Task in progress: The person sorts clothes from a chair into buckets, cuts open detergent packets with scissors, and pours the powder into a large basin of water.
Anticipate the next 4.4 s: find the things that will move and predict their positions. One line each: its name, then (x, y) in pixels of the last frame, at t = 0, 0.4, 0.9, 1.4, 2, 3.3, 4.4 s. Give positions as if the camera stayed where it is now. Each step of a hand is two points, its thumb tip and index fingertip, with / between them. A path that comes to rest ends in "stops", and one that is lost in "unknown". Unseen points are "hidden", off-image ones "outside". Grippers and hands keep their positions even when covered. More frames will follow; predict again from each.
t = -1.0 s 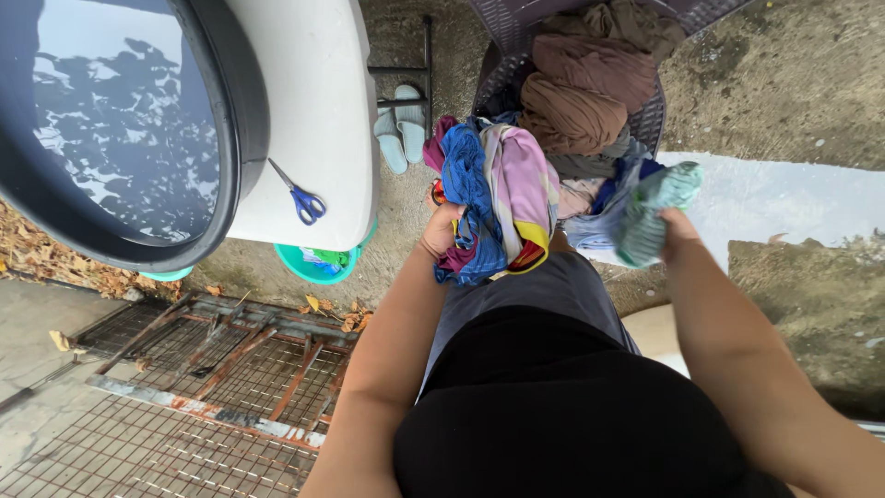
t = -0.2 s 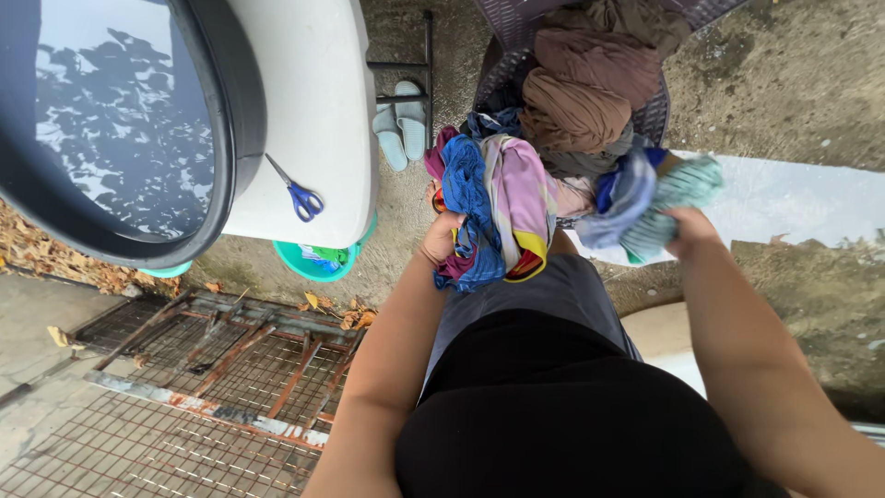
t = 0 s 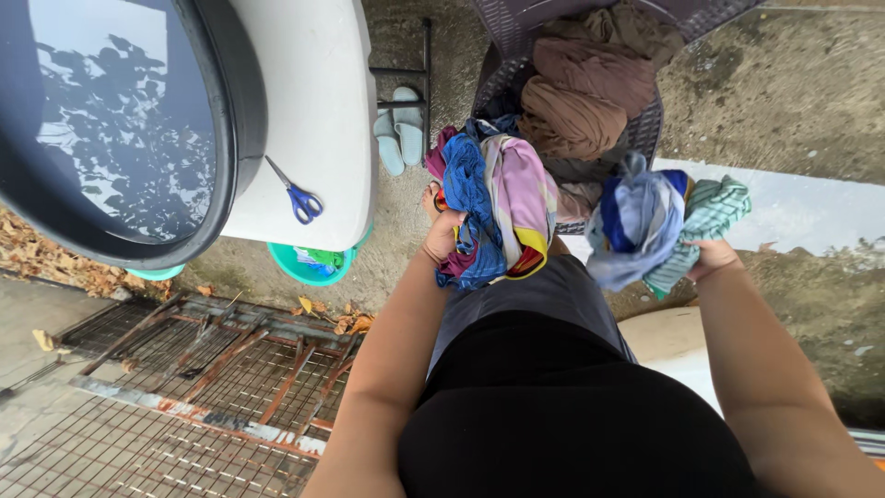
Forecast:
blue, pink and yellow clothes bundle: (491, 205) (497, 196) (490, 190) (426, 276) (376, 332) (367, 250) (362, 208)
light blue and green striped clothes bundle: (664, 224) (673, 255) (482, 375) (281, 473) (207, 434) (100, 360) (100, 360)
left hand: (465, 213)/(486, 191) (458, 219)/(474, 181) (411, 268)/(426, 218) (321, 417)/(319, 360) (263, 462)/(258, 422) (266, 312)/(277, 298) (254, 308)/(290, 294)
right hand: (681, 222)/(668, 200) (683, 229)/(662, 200) (605, 254)/(568, 220) (348, 352)/(324, 339) (218, 377)/(214, 377) (239, 330)/(223, 299) (298, 280)/(299, 266)

